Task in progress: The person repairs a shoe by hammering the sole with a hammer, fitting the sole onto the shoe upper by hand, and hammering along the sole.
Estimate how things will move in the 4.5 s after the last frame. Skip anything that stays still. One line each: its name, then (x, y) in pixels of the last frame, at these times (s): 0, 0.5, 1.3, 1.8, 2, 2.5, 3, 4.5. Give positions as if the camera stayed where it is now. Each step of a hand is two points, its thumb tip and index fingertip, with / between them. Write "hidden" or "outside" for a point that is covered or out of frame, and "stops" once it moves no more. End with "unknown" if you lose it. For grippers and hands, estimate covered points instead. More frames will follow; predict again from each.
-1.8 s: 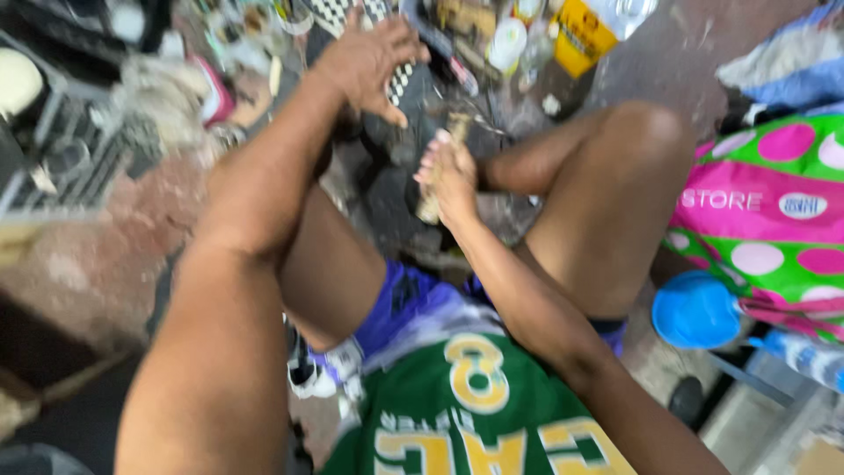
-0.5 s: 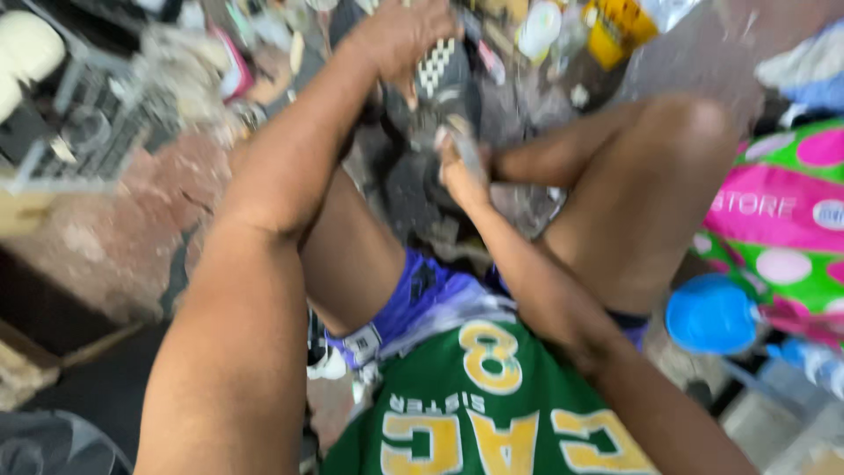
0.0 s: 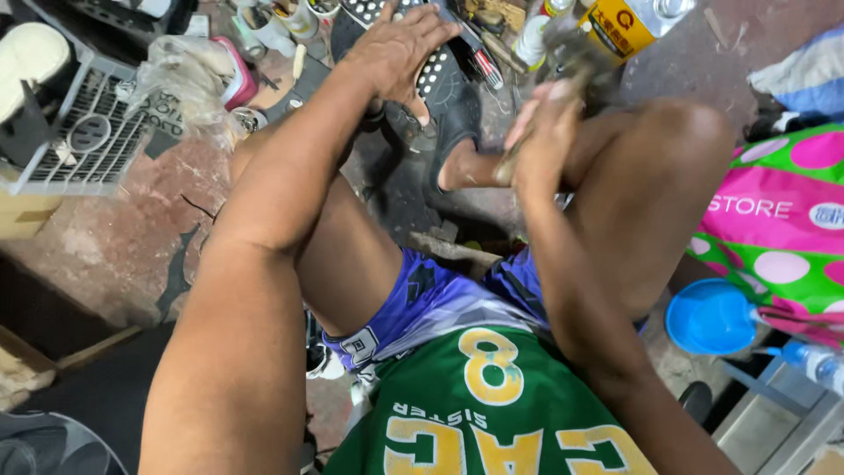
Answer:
wooden-handled claw hammer: (561, 86) (594, 57) (570, 98) (554, 86) (553, 98) (537, 106) (687, 63) (536, 57)
shoe with black white-dotted sole: (415, 50) (411, 51) (412, 56) (397, 50) (403, 70) (465, 96) (462, 86) (448, 63)
left hand: (416, 123)/(455, 27) (416, 128)/(454, 14) (433, 70)/(358, 22) (430, 94)/(414, 86) (428, 119)/(412, 106) (452, 145)/(437, 129) (434, 124)/(421, 113) (426, 111)/(386, 89)
right hand: (557, 99)/(539, 102) (593, 52)/(557, 68) (570, 87)/(554, 103) (547, 92)/(544, 107) (536, 128)/(528, 136) (522, 117)/(526, 113) (666, 107)/(639, 90) (516, 101)/(516, 97)

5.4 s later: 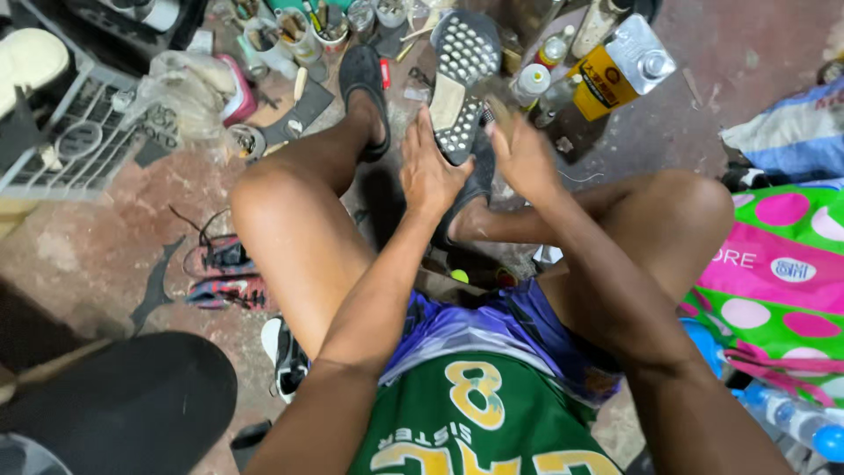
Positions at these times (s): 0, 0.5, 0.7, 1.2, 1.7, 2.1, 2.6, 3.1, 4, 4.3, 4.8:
wooden-handled claw hammer: (496, 111) (558, 82) (522, 111) (567, 89) (475, 106) (480, 74) (461, 129) (604, 94) (522, 119) (577, 81) (556, 48)
shoe with black white-dotted sole: (460, 90) (455, 101) (455, 113) (454, 115) (445, 122) (449, 128) (448, 120) (442, 111) (443, 110) (447, 118) (440, 121)
left hand: (471, 163)/(416, 110) (465, 175)/(413, 124) (470, 176)/(420, 119) (473, 183)/(407, 131) (471, 166)/(409, 122) (467, 177)/(409, 131) (464, 170)/(406, 124) (465, 155)/(402, 113) (466, 167)/(405, 121) stops
right hand: (503, 108)/(515, 100) (527, 125)/(521, 118) (519, 137)/(509, 141) (556, 116)/(540, 111) (483, 132)/(490, 125) (474, 111)/(480, 122) (457, 146)/(457, 122) (519, 106)/(511, 105) (526, 129)/(505, 157) (541, 108)/(531, 119) (528, 88)/(530, 83)

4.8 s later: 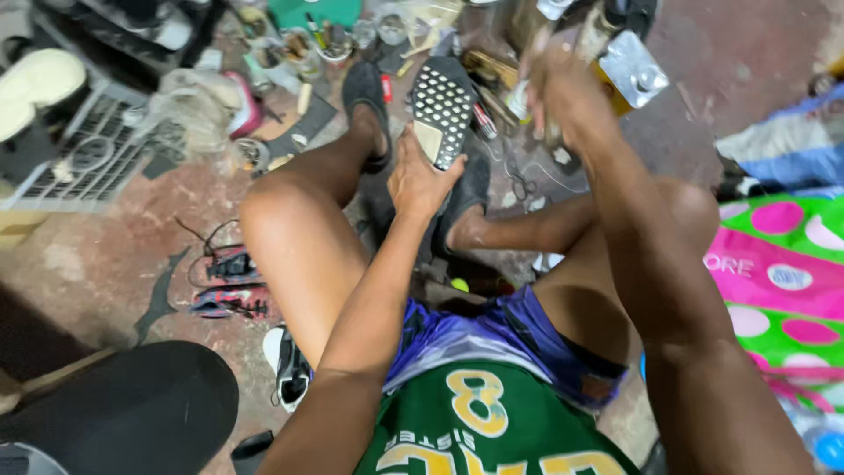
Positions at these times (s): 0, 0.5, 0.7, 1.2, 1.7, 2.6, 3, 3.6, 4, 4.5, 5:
wooden-handled claw hammer: (554, 42) (552, 57) (509, 87) (464, 112) (468, 83) (475, 28) (471, 57) (466, 96) (437, 82) (436, 84) (469, 93)
shoe with black white-dotted sole: (440, 113) (434, 110) (430, 109) (432, 109) (430, 114) (426, 123) (437, 130) (448, 138) (431, 128) (433, 129) (430, 116)
left hand: (464, 159)/(405, 117) (458, 157)/(395, 120) (456, 160)/(394, 126) (460, 156)/(395, 121) (460, 150)/(389, 117) (459, 158)/(394, 126) (466, 162)/(397, 130) (471, 165)/(410, 129) (464, 156)/(404, 132) (460, 148)/(402, 130) (461, 154)/(391, 127)
right hand: (527, 81)/(529, 76) (529, 77)/(516, 86) (502, 130)/(496, 138) (476, 128)/(484, 126) outside (485, 48)/(492, 44) (451, 53)/(457, 53) (461, 120)/(478, 103) (440, 105)/(456, 90) (448, 119)/(451, 101) (444, 116)/(447, 103)

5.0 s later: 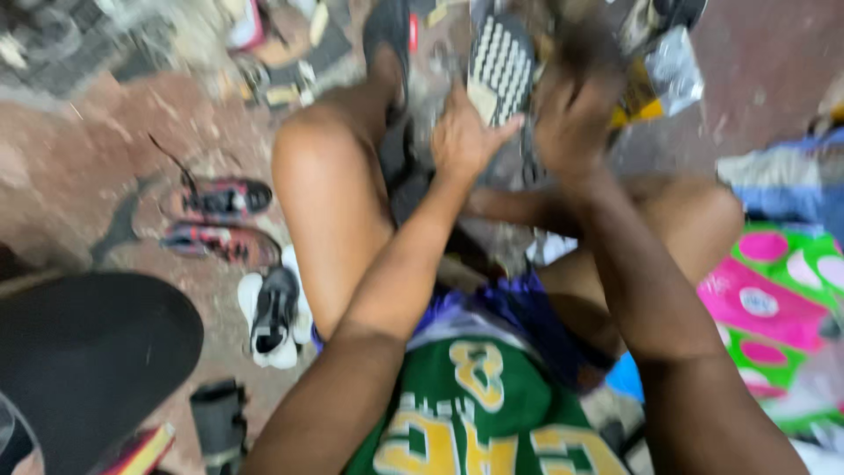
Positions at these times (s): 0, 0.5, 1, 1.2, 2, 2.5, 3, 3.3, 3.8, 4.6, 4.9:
wooden-handled claw hammer: (580, 55) (546, 78) (686, 87) (580, 89) (812, 94) (620, 104) (694, 29) (615, 67) (604, 116) (572, 34) (556, 40)
shoe with black white-dotted sole: (500, 73) (498, 54) (498, 73) (493, 85) (505, 77) (514, 70) (513, 89) (506, 88) (510, 73) (502, 89) (502, 86)
left hand: (521, 122)/(453, 75) (524, 118)/(457, 71) (513, 137)/(454, 80) (513, 133)/(455, 75) (521, 131)/(463, 65) (525, 131)/(465, 64) (525, 144)/(470, 81) (525, 137)/(470, 73) (522, 130)/(465, 70) (522, 138)/(466, 77) (523, 138)/(466, 77)
right hand: (547, 75)/(549, 61) (540, 94)/(549, 96) (597, 100)/(597, 85) (572, 108)/(571, 96) (662, 78)/(663, 70) (640, 81)/(606, 81) (630, 43)/(621, 45) (604, 81)/(600, 82) (572, 111)/(567, 117) (563, 68)/(570, 66) (557, 72)/(564, 78)

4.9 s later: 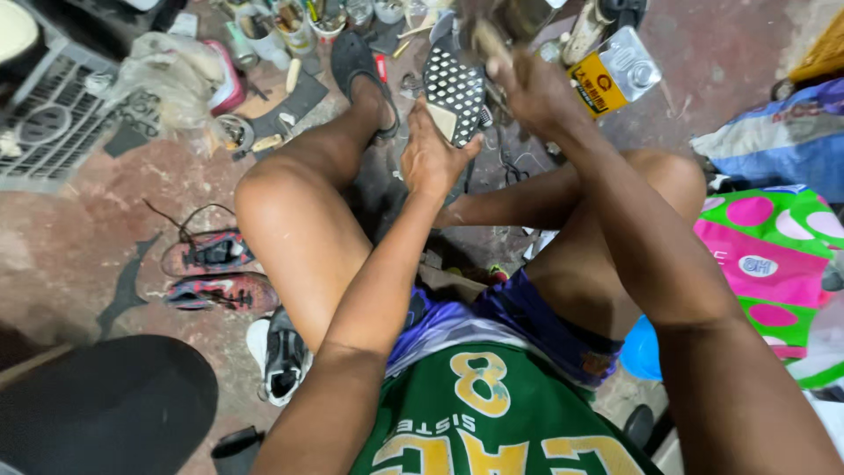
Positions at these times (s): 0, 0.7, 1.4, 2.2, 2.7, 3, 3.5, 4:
wooden-handled claw hammer: (491, 42) (490, 39) (464, 66) (441, 90) (485, 96) (513, 61) outside (585, 37)
shoe with black white-dotted sole: (454, 92) (456, 76) (468, 89) (452, 107) (471, 75) (467, 99) (472, 110) (465, 128)
left hand: (483, 137)/(419, 89) (486, 124)/(422, 89) (489, 141)/(427, 101) (482, 135)/(447, 94) (487, 125)/(431, 82) (503, 116)/(425, 58) (501, 141)/(437, 82) (492, 163)/(429, 102)
right hand: (496, 71)/(506, 76) (474, 76)/(486, 75) (503, 2)/outside (460, 95)/(477, 76) (486, 102)/(497, 89) (593, 25)/(588, 38) (553, 17)/(550, 36) (561, 67)/(564, 58)

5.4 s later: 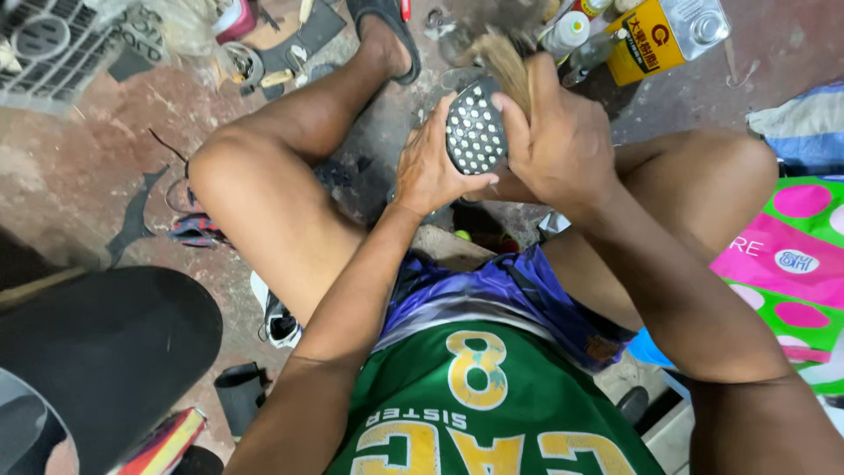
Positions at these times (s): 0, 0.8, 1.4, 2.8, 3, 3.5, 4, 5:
wooden-handled claw hammer: (508, 69) (503, 66) (528, 60) (651, 85) (600, 58) (648, 63) (570, 63) (482, 100)
shoe with black white-dotted sole: (475, 132) (483, 126) (482, 118) (436, 107) (445, 103) (459, 100) (431, 111) (417, 81)
left hand: (492, 183)/(452, 94) (503, 175)/(447, 104) (499, 159)/(446, 88) (454, 150)/(406, 74) (453, 157)/(411, 68) (450, 154)/(436, 55) (422, 161)/(408, 63) (440, 105)/(397, 33)
right hand: (494, 111)/(521, 90) (496, 116)/(521, 86) (535, 91)/(549, 64) (628, 98)/(609, 95) (586, 73)/(573, 73) (616, 82)/(598, 78) (565, 88)/(559, 81) (491, 89)/(473, 105)

